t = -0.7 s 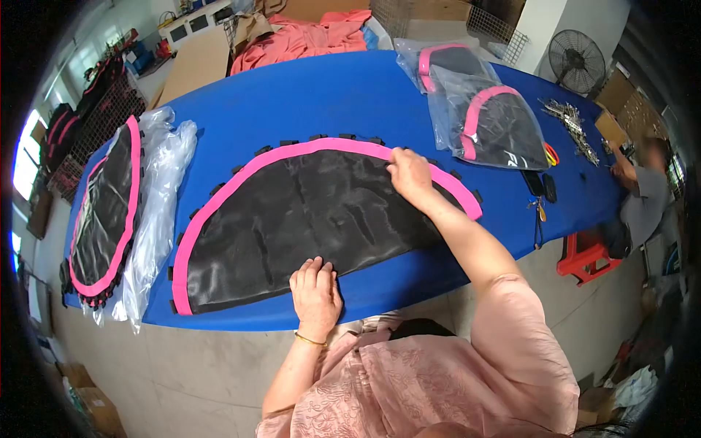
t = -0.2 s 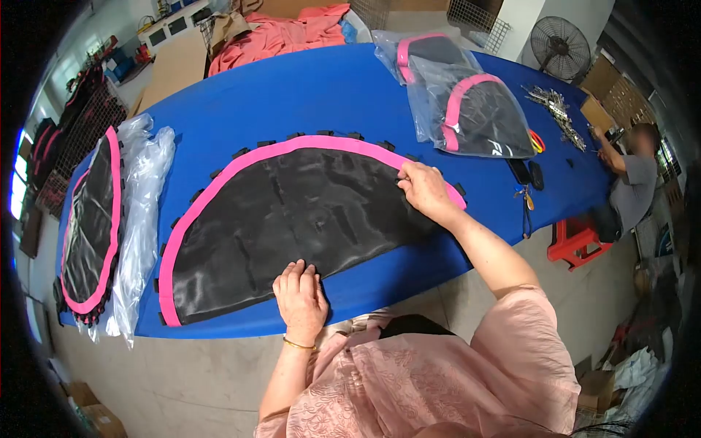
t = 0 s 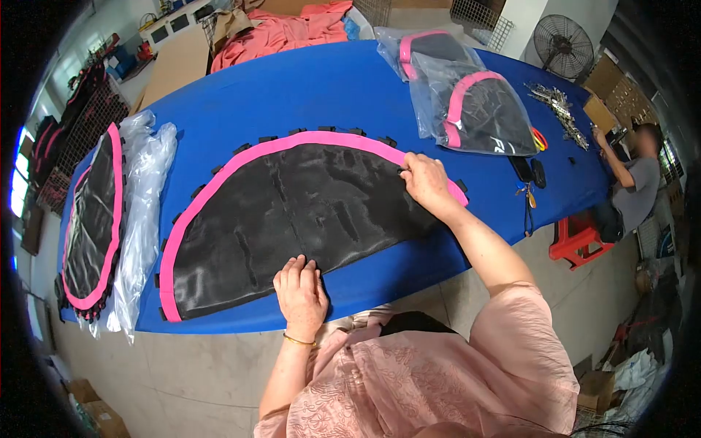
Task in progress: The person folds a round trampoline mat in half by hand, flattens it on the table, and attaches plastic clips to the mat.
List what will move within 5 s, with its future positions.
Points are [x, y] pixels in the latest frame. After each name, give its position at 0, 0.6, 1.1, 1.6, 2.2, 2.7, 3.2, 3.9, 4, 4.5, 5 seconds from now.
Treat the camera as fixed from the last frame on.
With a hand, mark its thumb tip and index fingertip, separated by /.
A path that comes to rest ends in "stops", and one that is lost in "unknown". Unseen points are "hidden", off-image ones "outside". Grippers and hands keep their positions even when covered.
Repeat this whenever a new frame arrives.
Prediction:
small black cloth wad: hidden [330, 206] [315, 209] [284, 188] [270, 174] [307, 180] [326, 207] [316, 211] [308, 221] [297, 231] [279, 201]
right hand: [405, 173]/[407, 168] [333, 206]/[335, 200] [320, 207]/[319, 202] [287, 185]/[287, 180] [273, 175]/[272, 167] [310, 181]/[311, 173] [332, 205]/[332, 197] [320, 213]/[320, 206] [315, 219]/[314, 212] [302, 233]/[301, 226] [284, 200]/[284, 193]

